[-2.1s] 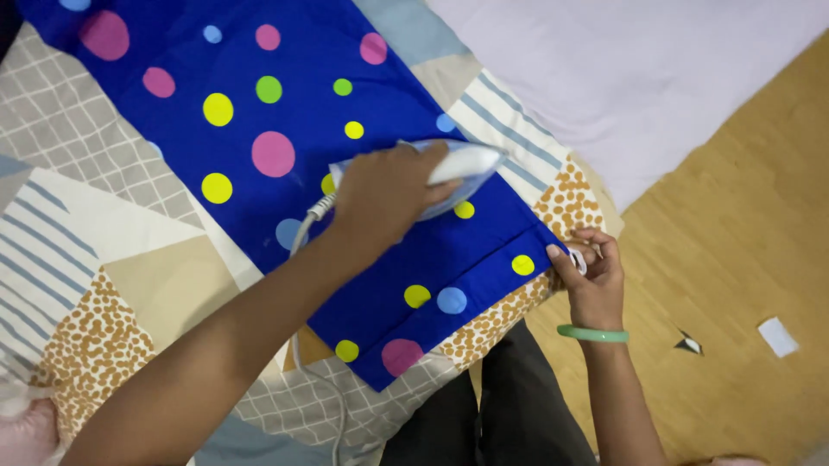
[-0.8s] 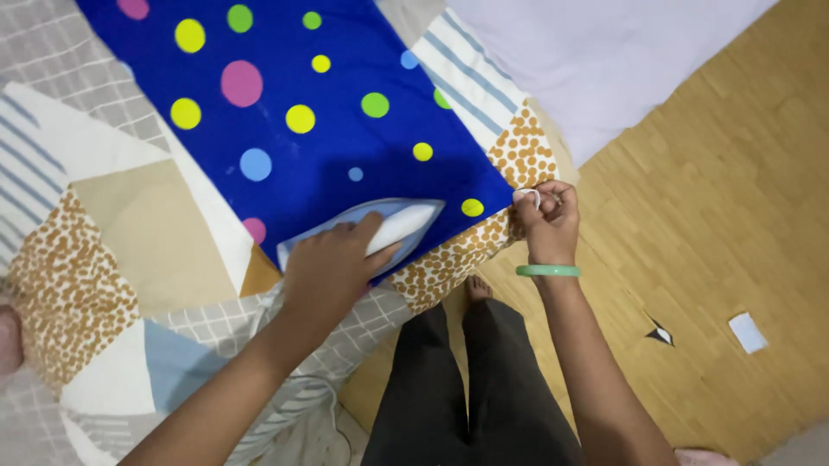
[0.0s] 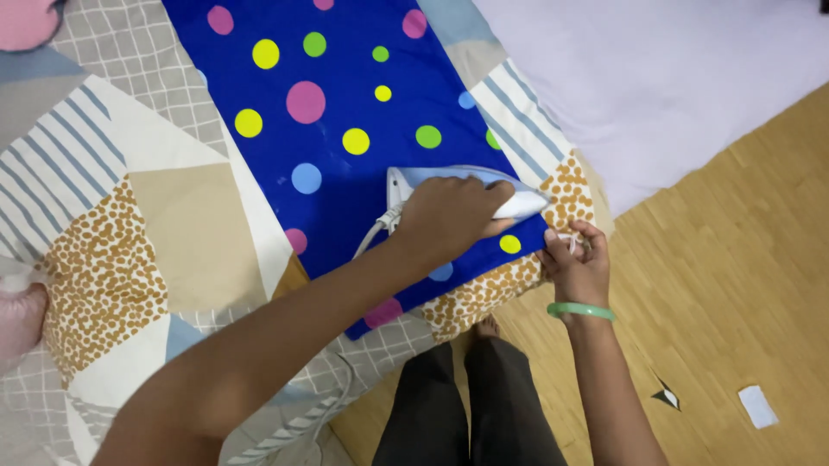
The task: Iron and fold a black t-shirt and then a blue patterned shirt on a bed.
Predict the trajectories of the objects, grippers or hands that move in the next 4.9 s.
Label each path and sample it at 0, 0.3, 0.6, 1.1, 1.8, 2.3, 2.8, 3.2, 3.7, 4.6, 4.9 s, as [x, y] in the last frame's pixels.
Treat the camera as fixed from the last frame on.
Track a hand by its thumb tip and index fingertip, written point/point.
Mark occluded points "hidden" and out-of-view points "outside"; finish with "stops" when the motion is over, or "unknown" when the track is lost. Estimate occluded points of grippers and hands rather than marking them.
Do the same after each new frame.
blue and white iron: [464, 202] [381, 94] [321, 32] [461, 144] [391, 70] [346, 67] [340, 187] [203, 94] [45, 121] [11, 123] [11, 123]
blue polka-dot garment: [356, 129] [356, 129] [356, 129] [356, 129] [356, 129] [356, 129] [356, 129] [356, 129] [356, 129] [343, 105] [349, 122]
left hand: [506, 221]/[489, 195] [413, 91]/[393, 67] [352, 16]/outside [501, 172]/[493, 142] [423, 73]/[407, 41] [372, 64]/[352, 38] [363, 197]/[351, 168] [216, 77]/[181, 64] [57, 140]/[36, 139] [276, 204]/[287, 214] [307, 300]/[320, 302]
right hand: [551, 235]/[571, 225] [547, 237]/[567, 229] [545, 237]/[563, 230] [550, 234]/[566, 224] [549, 242]/[567, 232] [553, 245]/[571, 234] [475, 228]/[508, 195] [457, 227]/[505, 181] [469, 137]/[487, 104] [469, 111]/[472, 118] [523, 185]/[518, 189]

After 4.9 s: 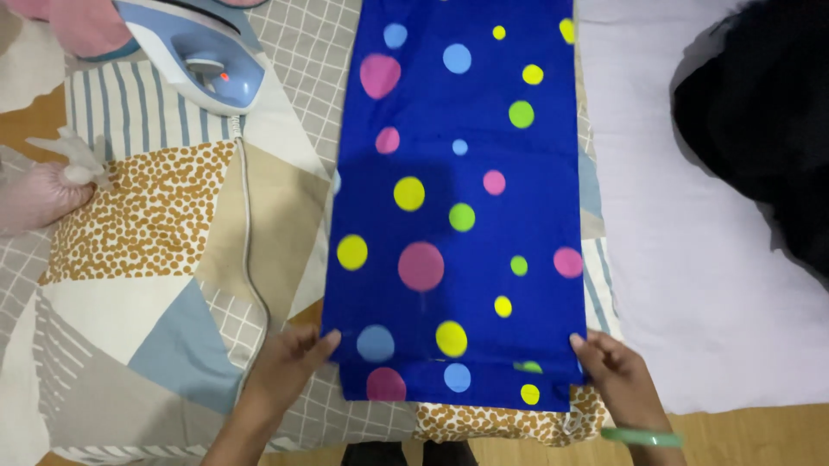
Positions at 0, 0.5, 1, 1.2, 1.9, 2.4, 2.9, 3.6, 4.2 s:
blue and white iron: [197, 54] [197, 54] [197, 54] [197, 54] [197, 54] [197, 54] [197, 54] [479, 236] [503, 191]
blue polka-dot garment: [457, 207] [458, 224] [453, 222] [453, 221] [447, 188] [453, 188] [449, 213] stops
left hand: [335, 338]/[342, 345] [289, 274]/[285, 274] [349, 287]/[349, 296] [348, 312]/[342, 321] [385, 35]/[367, 31] [349, 13]/[347, 19] [220, 116]/[175, 112] [519, 255]/[499, 222] [540, 194]/[517, 168]
right hand: [574, 339]/[563, 338] [578, 363]/[583, 349] [535, 320]/[549, 295] [536, 340]/[548, 322] [526, 52]/[541, 44] [551, 27]/[550, 38] [558, 171]/[557, 159] [550, 320]/[572, 320] [552, 326]/[574, 327]

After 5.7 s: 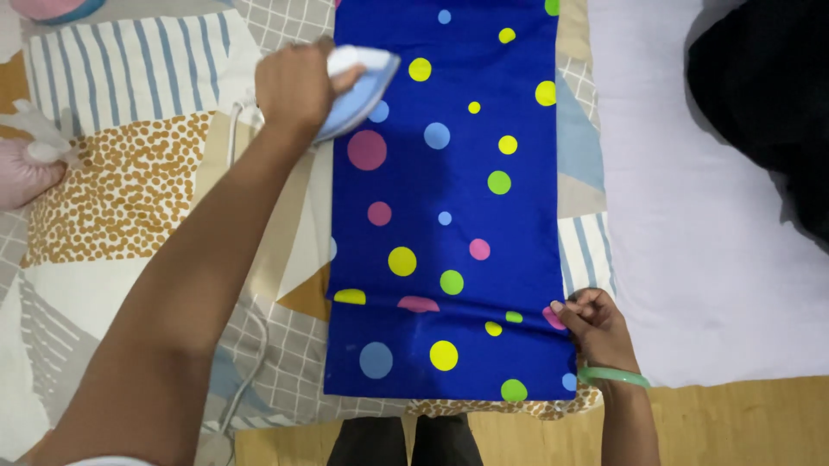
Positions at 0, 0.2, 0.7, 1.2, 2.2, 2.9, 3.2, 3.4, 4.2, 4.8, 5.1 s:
blue and white iron: [337, 93] [343, 132] [317, 207] [160, 78] [139, 74] [139, 74] [139, 74] [139, 74] [139, 74] [239, 39] [454, 201]
blue polka-dot garment: [447, 194] [447, 194] [447, 194] [447, 194] [435, 202] [430, 231] [432, 228] [437, 211] [431, 206] stops
left hand: [367, 76]/[330, 61] [368, 119]/[342, 97] [343, 206]/[319, 179] [141, 103]/[129, 86] [323, 256]/[323, 269] [353, 88]/[357, 72] [359, 64]/[362, 38] [335, 55]/[327, 41] [313, 117]/[291, 92] [252, 70]/[227, 55] [485, 209]/[470, 171]
right hand: [560, 305]/[576, 304] [563, 305]/[578, 304] [567, 305]/[579, 302] [523, 259]/[546, 241] [565, 279]/[580, 252] [490, 122]/[488, 98] [460, 75]/[446, 46] [500, 51]/[509, 29] [497, 120]/[514, 74] [528, 263]/[523, 254] [537, 281]/[535, 280]

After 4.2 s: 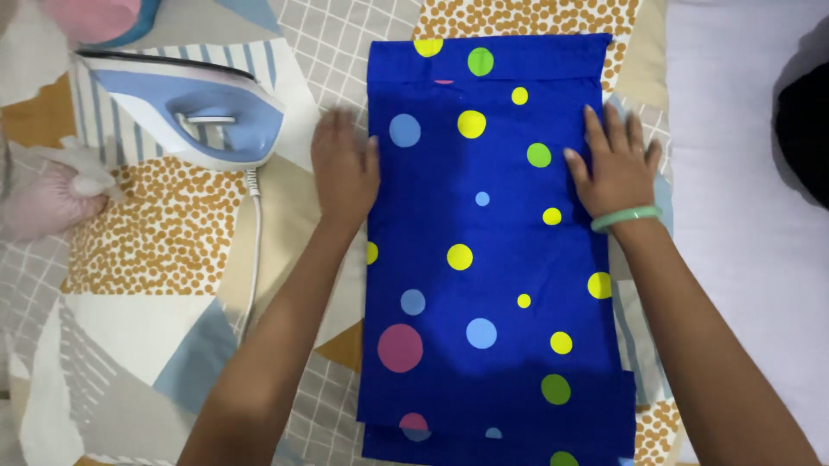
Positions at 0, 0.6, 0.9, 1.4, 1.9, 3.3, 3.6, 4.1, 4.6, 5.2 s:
blue and white iron: [194, 110] [303, 76] [520, 257] [536, 124] [468, 196] [323, 127] [463, 99] [421, 84] [209, 25] [188, 132]
left hand: [366, 143]/[346, 117] [316, 112]/[290, 92] [556, 272]/[540, 226] [583, 122]/[559, 88] [500, 202]/[476, 169] [360, 97]/[317, 74] [495, 73]/[459, 43] [446, 59]/[406, 32] [202, 40]/[174, 26] [259, 168]/[221, 140]
right hand: [566, 158]/[592, 109] [590, 322]/[583, 307] [595, 337]/[592, 335] [596, 335]/[596, 330] [595, 339]/[603, 332] [604, 335]/[608, 329] [606, 333]/[609, 326] [607, 333]/[608, 323] [609, 335]/[610, 324] [598, 414]/[627, 367]

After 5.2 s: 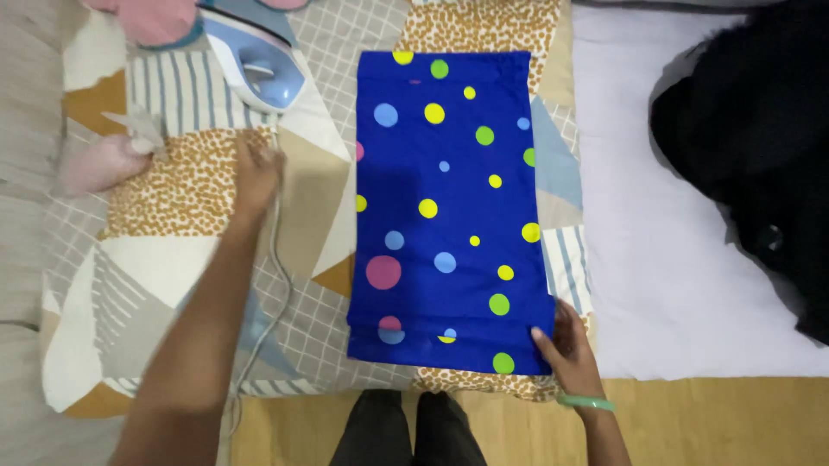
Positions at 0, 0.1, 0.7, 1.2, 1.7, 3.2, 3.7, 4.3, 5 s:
blue polka-dot garment: [447, 211] [447, 211] [449, 207] [453, 190] [459, 198] [458, 190] [461, 196] [458, 214] [454, 214]
left hand: [278, 150]/[252, 129] [290, 186]/[286, 176] [345, 263]/[355, 266] [427, 234]/[432, 198] [382, 258]/[387, 249] [375, 266]/[374, 258] [363, 237]/[368, 240] [378, 338]/[381, 314] [364, 350]/[360, 357]
right hand: [535, 332]/[555, 298] [532, 354]/[557, 310] [577, 320]/[586, 300] [560, 316]/[554, 306] [649, 362]/[632, 314] [543, 271]/[545, 258] [588, 273]/[569, 269] [554, 343]/[564, 295] [554, 355]/[564, 313]

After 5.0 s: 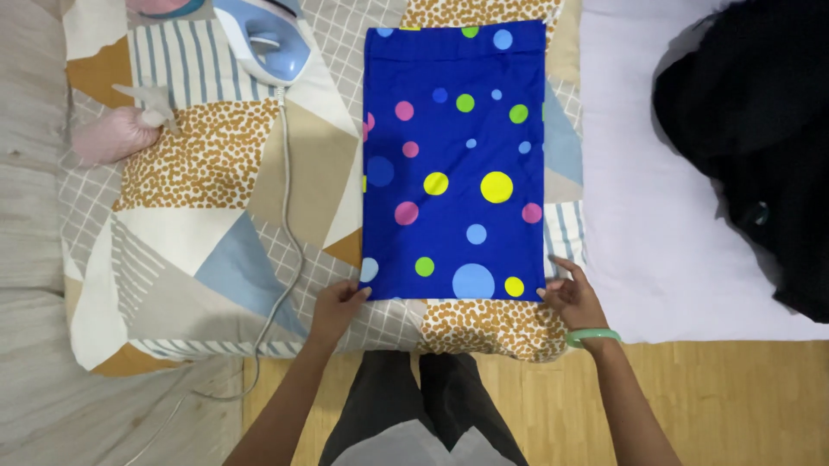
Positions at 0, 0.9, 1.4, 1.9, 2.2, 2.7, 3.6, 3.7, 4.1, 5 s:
blue and white iron: [263, 39] [263, 39] [263, 39] [279, 23] [455, 190] [486, 137] [433, 151] [415, 119] [401, 184] [450, 111]
blue polka-dot garment: [453, 164] [455, 189] stops
left hand: [365, 292]/[361, 299] [370, 140]/[367, 158] [333, 91]/[320, 85] [279, 31]/[254, 8] [473, 205]/[465, 171] [514, 141]/[501, 120] [464, 155]/[448, 135] [443, 114]/[423, 96] [426, 181]/[415, 159] [485, 112]/[468, 90]
right hand: [540, 298]/[552, 260] [543, 133]/[554, 131] [527, 111]/[552, 95] [536, 272]/[541, 255] [534, 322]/[539, 317] [532, 338]/[532, 336] [542, 337]/[535, 333] stops

